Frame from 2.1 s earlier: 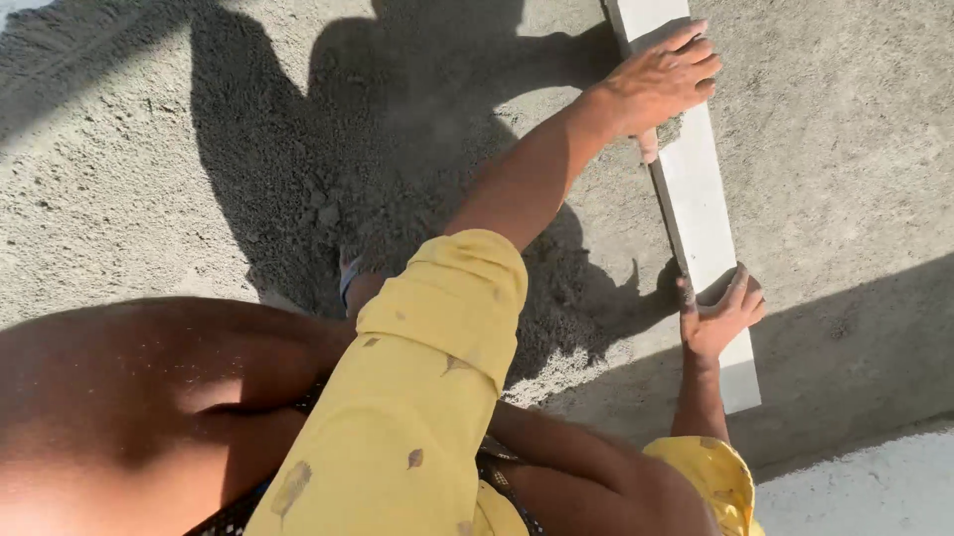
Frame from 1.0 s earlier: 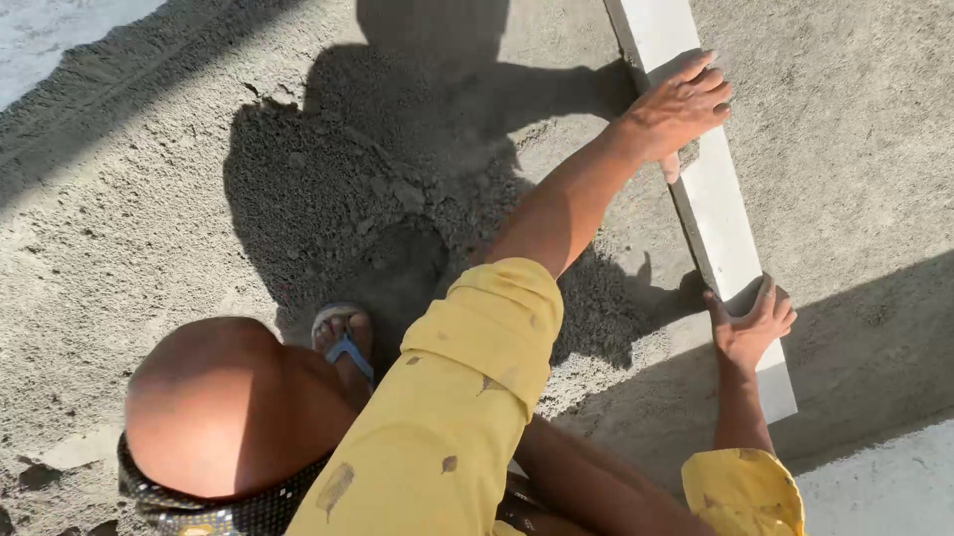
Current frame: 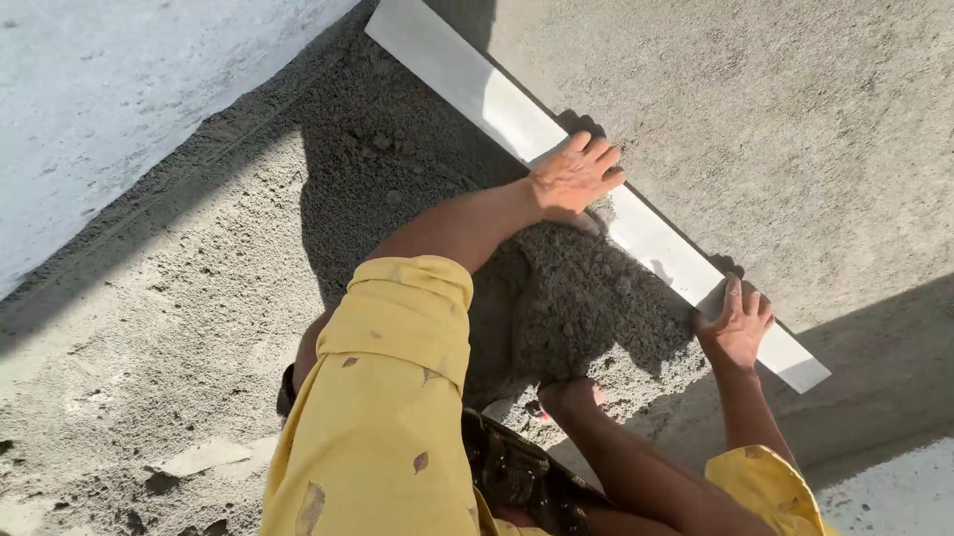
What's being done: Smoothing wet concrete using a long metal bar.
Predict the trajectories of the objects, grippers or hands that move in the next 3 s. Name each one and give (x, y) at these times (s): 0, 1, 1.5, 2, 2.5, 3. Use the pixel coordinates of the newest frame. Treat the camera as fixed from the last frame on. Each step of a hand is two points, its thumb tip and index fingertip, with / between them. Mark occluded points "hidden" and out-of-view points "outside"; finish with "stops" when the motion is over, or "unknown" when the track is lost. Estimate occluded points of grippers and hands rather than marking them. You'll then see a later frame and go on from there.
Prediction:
long silver metal bar: (593, 194) (675, 216) (705, 217) (723, 231) (682, 217) (646, 219)
small trowel with red handle: hidden (560, 385) (555, 381) (547, 436) hidden hidden
left hand: (601, 217)/(614, 167) (562, 173)/(575, 121) (554, 155)/(586, 101) (568, 163)/(601, 101) (559, 154)/(570, 87) (538, 179)/(554, 117)
right hand: (691, 306)/(736, 270) (520, 387)/(536, 380) (542, 400)/(552, 404) (544, 459)/(561, 451) outside (512, 525)/(536, 512)

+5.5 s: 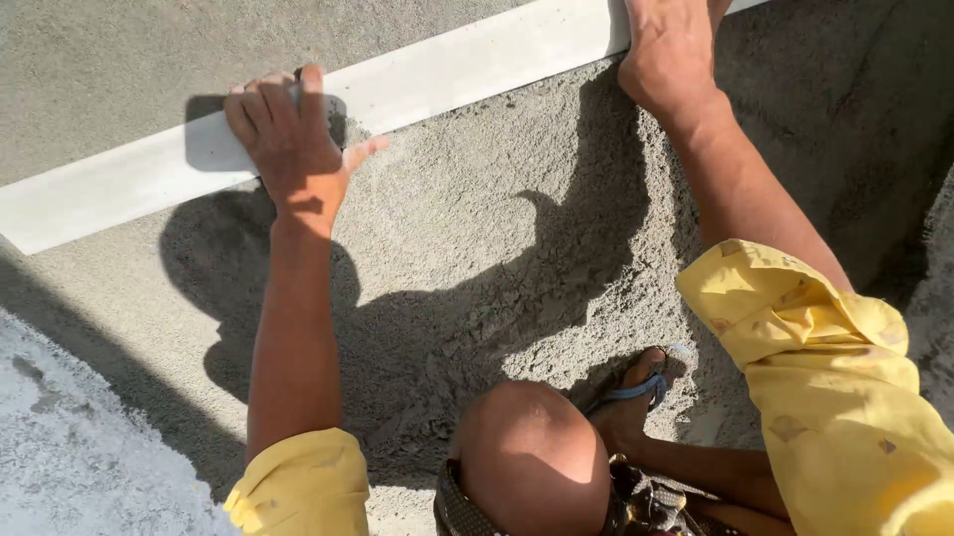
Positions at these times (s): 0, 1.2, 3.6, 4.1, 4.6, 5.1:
long silver metal bar: (447, 71) outside hidden hidden hidden (492, 11)
left hand: (388, 154)/(309, 79) (407, 55)/outside (431, 145)/(368, 85) (429, 139)/(365, 76) (441, 132)/(369, 60) (454, 232)/(390, 191)

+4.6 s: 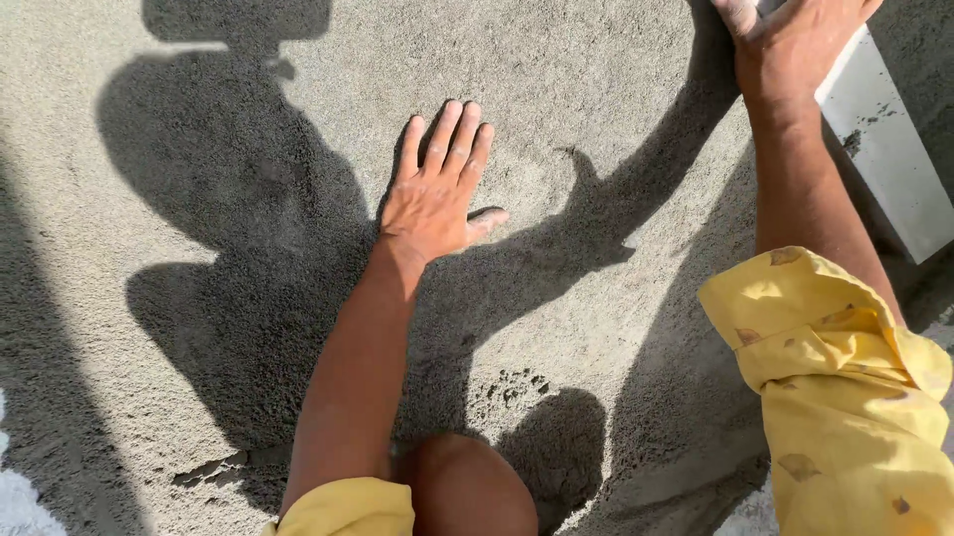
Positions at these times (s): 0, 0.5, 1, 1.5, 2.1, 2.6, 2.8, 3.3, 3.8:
long silver metal bar: hidden (611, 157) outside outside outside outside hidden hidden hidden
left hand: (511, 219)/(488, 124) (483, 319)/(453, 256) outside outside outside unknown

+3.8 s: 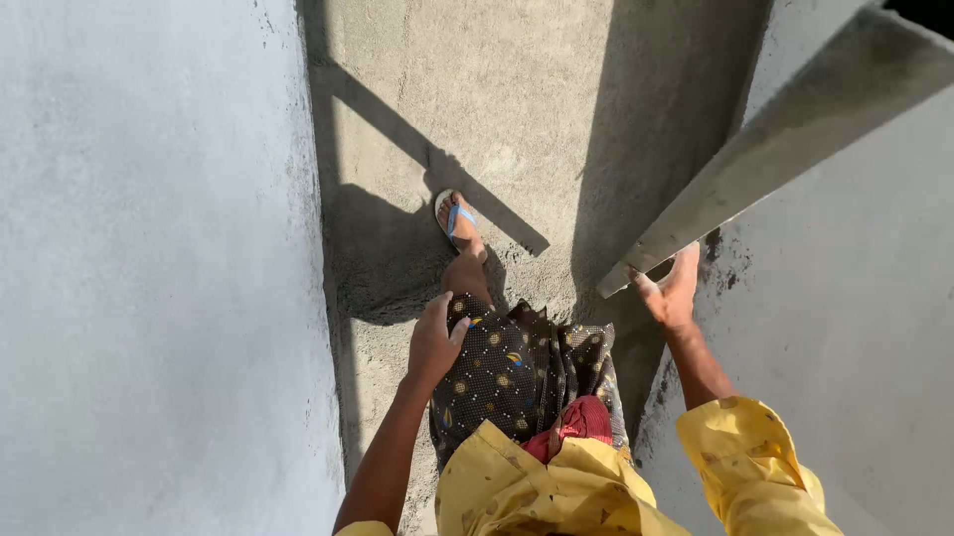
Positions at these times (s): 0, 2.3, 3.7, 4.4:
long silver metal bar: (698, 211) outside (532, 129) outside
right hand: (631, 270)/(673, 233) outside (558, 131)/(552, 99) outside

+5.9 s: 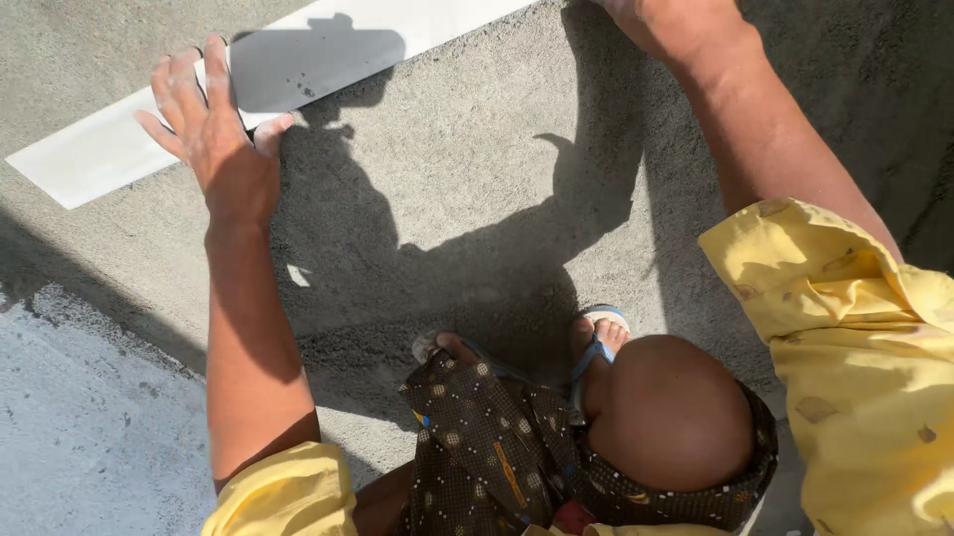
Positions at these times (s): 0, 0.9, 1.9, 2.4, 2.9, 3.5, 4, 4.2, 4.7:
long silver metal bar: (440, 12) outside (569, 171) (448, 138) (329, 105) (418, 302) (435, 269) (467, 254) (475, 363)
left hand: (283, 135)/(221, 52) (322, 164)/(254, 92) (340, 254)/(307, 202) unknown

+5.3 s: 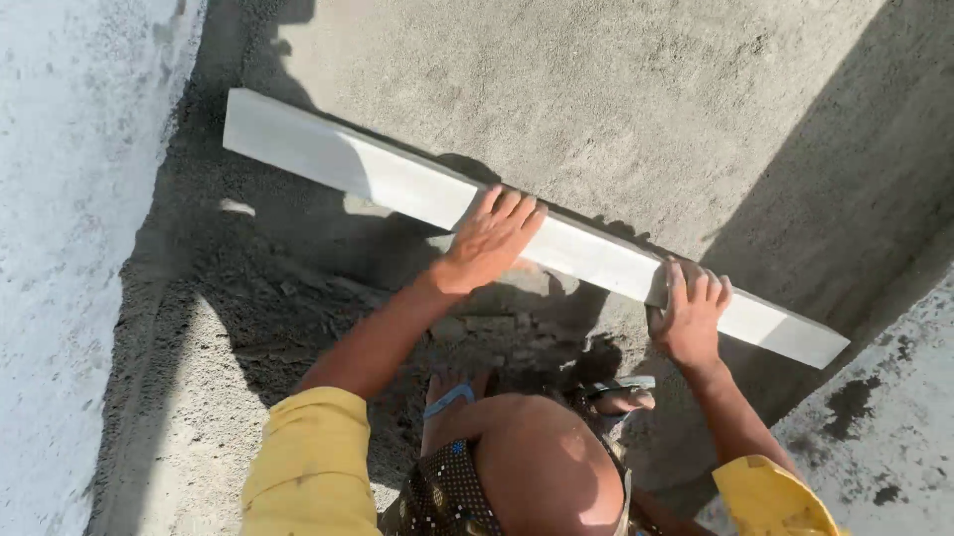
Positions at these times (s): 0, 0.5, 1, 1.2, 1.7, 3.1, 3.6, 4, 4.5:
long silver metal bar: (529, 232) (653, 11) (610, 48) (577, 84) (487, 190) (498, 162) (443, 303) (483, 226) (472, 267)
left hand: (531, 274)/(540, 211) (625, 26)/outside (573, 81)/(610, 16) (555, 127)/(586, 65) (497, 249)/(507, 195) (514, 234)/(522, 171) (445, 344)/(422, 300) (496, 265)/(497, 221) (484, 312)/(475, 262)
right hand: (654, 309)/(674, 264) (689, 190)/(747, 144) (662, 216)/(712, 173) (648, 248)/(695, 207) (621, 304)/(652, 268) (627, 279)/(665, 237) (619, 312)/(609, 277) (643, 287)/(655, 249) (631, 329)/(633, 287)

